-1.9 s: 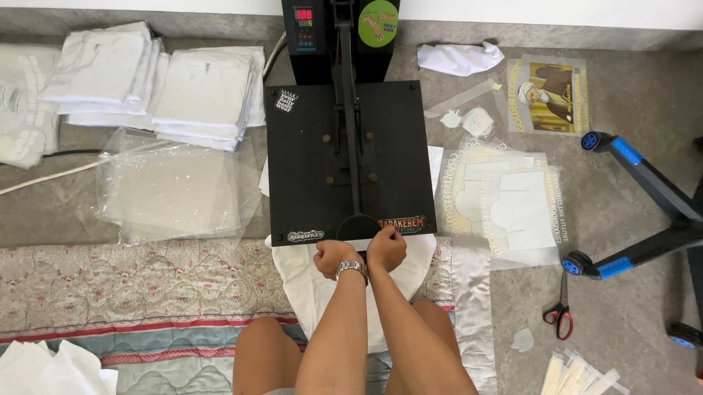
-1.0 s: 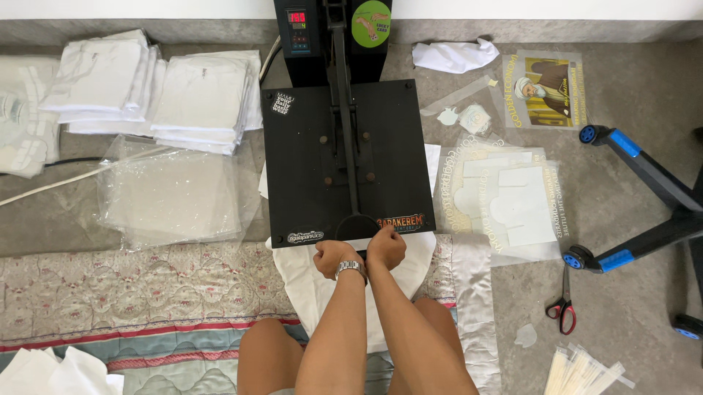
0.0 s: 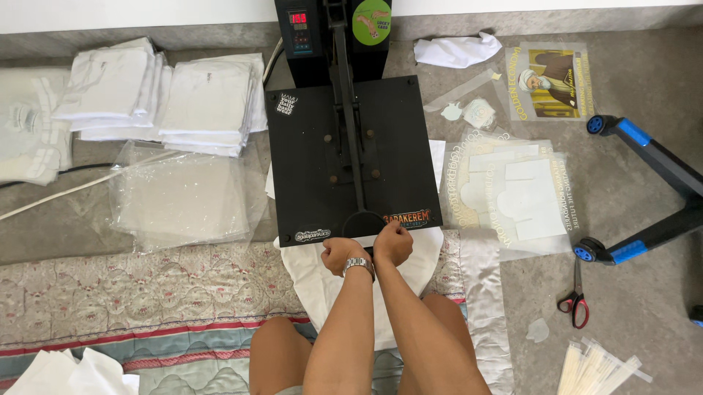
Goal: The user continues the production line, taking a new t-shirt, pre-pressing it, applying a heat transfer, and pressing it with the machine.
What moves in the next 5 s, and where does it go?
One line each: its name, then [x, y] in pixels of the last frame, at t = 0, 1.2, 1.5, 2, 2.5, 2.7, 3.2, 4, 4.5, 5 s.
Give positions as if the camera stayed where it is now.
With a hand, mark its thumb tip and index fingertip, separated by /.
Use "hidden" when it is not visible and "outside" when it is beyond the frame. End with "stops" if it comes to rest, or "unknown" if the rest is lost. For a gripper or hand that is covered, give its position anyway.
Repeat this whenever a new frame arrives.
black heat press lid with lever handle: [353, 158] [353, 158] [353, 158] [352, 157] [351, 158] [351, 158] [350, 158] [355, 143] [356, 136] [354, 104]
left hand: [328, 250]/[335, 250] [329, 251]/[335, 250] [329, 251]/[335, 250] [329, 252]/[336, 250] [328, 253]/[333, 252] [328, 253]/[333, 251] [343, 214]/[352, 230] [357, 195]/[356, 201] [360, 104]/[358, 126] outside
right hand: [398, 232]/[387, 236] [397, 232]/[387, 238] [397, 232]/[387, 238] [397, 232]/[387, 236] [397, 232]/[387, 237] [397, 231]/[388, 236] [377, 208]/[370, 233] [389, 187]/[396, 211] [375, 101]/[389, 112] outside

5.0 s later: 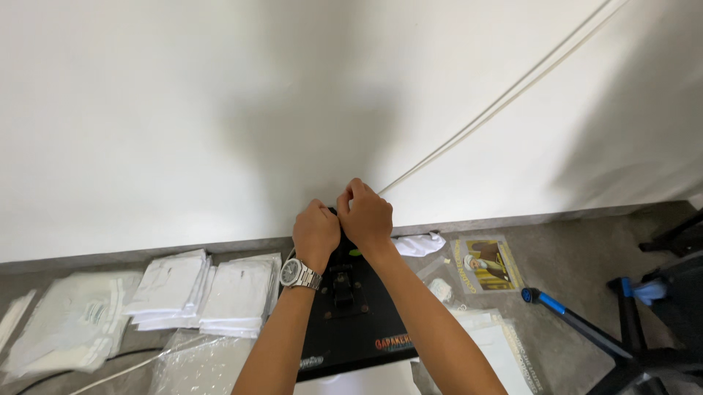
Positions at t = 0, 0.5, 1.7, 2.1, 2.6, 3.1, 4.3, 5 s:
white t-shirt with chest logo: [360, 383] [360, 383] [360, 383] outside outside outside outside outside
left hand: [320, 220]/[330, 233] [290, 248]/[299, 240] outside [291, 370]/[290, 364] outside outside outside outside
right hand: [348, 206]/[350, 212] [405, 217]/[402, 224] outside [405, 349]/[407, 342] [443, 392]/[445, 394] outside outside outside

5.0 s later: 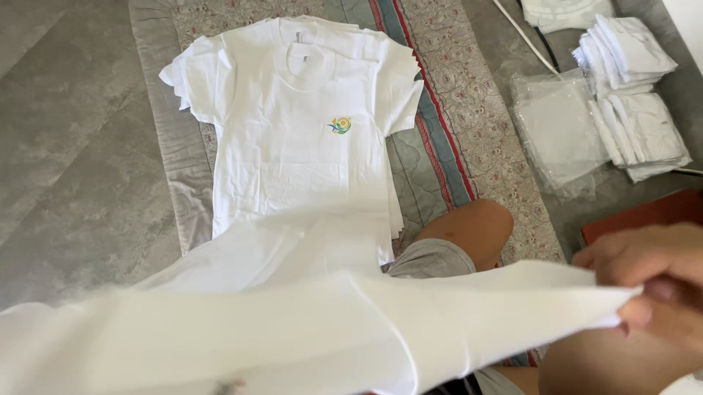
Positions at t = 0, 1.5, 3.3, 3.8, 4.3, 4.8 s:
white t-shirt with chest logo: [297, 313] [299, 166] [291, 103] stops
plain white t-shirt: [643, 126] [643, 126] [643, 126] [668, 126] [639, 180] [620, 299]
clear plastic shirt bag: hidden hidden [688, 123] [686, 120] [672, 172] [653, 303]
left hand: [116, 295]/[102, 285] [255, 268]/[227, 250] unknown
right hand: [606, 308]/[605, 327] [349, 284]/[345, 250] [645, 158]/[651, 152] [656, 149]/[652, 147] [672, 215]/[659, 211] [683, 337]/[674, 328]

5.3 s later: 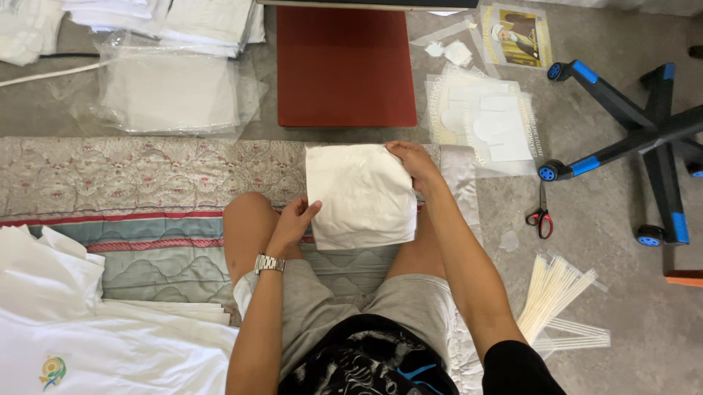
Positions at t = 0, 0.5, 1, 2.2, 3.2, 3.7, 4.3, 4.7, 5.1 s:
plain white t-shirt: [360, 195] [355, 200] [349, 177] [358, 186] [359, 191] [359, 190] [360, 190] [358, 192] [347, 193]
clear plastic shirt bag: [360, 195] [357, 197] [353, 174] [360, 180] [358, 182] [359, 180] [361, 181] [361, 184] [395, 179]
left hand: [317, 204]/[318, 215] [324, 192]/[326, 192] [337, 231]/[332, 224] [324, 204]/[323, 203] [305, 177]/[302, 183] [305, 174]/[305, 174] [315, 206]/[314, 198] [327, 201]/[319, 199] [314, 204]/[309, 205]
right hand: [389, 153]/[384, 152] [401, 165]/[393, 169] [380, 198]/[399, 192] [369, 219]/[371, 200] [368, 221]/[372, 203] [369, 221]/[372, 202] [401, 194]/[405, 187] [399, 190]/[399, 189] [433, 180]/[432, 177]

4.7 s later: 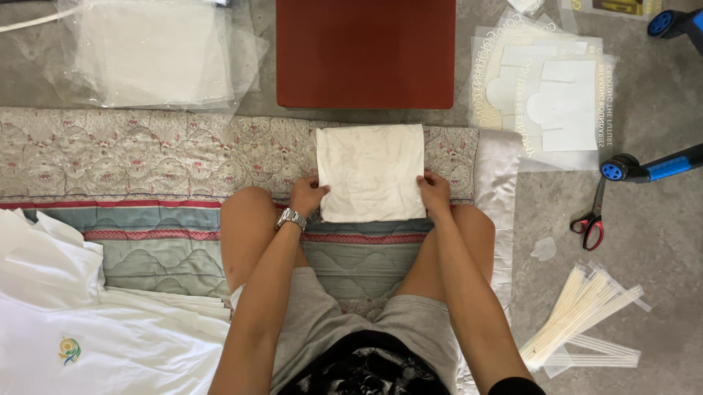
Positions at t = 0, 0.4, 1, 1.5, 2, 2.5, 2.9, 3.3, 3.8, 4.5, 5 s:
plain white t-shirt: [371, 172] [358, 173] [358, 174] [350, 171] [350, 171] [350, 171] [350, 171] [350, 171] [353, 175] [353, 190] [348, 205]
clear plastic shirt bag: [373, 172] [414, 170] [468, 188] [248, 164] [128, 126] [77, 35] [114, 37] [114, 27] [128, 52] stops
left hand: [332, 190]/[324, 184] [317, 192]/[312, 191] [382, 207]/[381, 212] [248, 186]/[235, 163] [113, 146]/[99, 138] [70, 92]/[78, 95] [161, 93]/[135, 79] [159, 105]/[144, 87] [325, 180]/[309, 175] [358, 247]/[369, 233] [313, 198]/[305, 173]
right hand: [418, 180]/[418, 177] [461, 171]/[461, 167] [512, 175]/[512, 173] [316, 185]/[315, 161] [239, 129]/[239, 127] [199, 47]/[195, 48] [190, 81]/[195, 53] [198, 86]/[202, 64] [365, 186]/[373, 175] [404, 181]/[388, 181] [384, 188]/[389, 166]

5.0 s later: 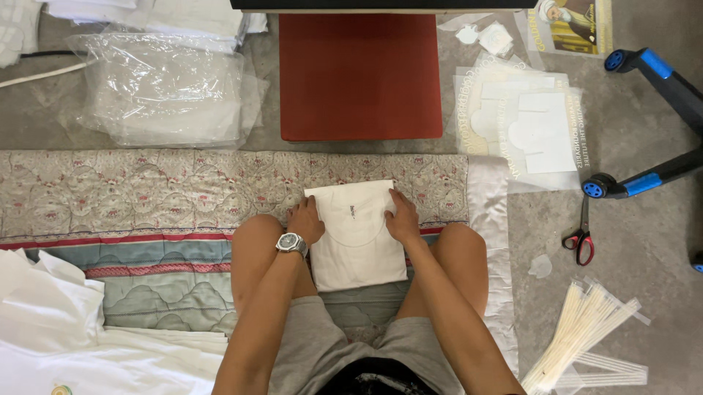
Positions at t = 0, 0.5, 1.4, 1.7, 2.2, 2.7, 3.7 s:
plain white t-shirt: [354, 234] [362, 233] [359, 181] [354, 177] [351, 151] [374, 128] [397, 261]
left hand: [320, 228]/[311, 205] [328, 211]/[325, 209] [208, 151]/[210, 132] [184, 98]/[182, 90] [26, 30]/[30, 37] outside outside
right hand: [388, 217]/[390, 195] [402, 209]/[405, 207] [511, 158]/[520, 118] [543, 118]/[544, 100] [676, 59]/[664, 95] outside outside

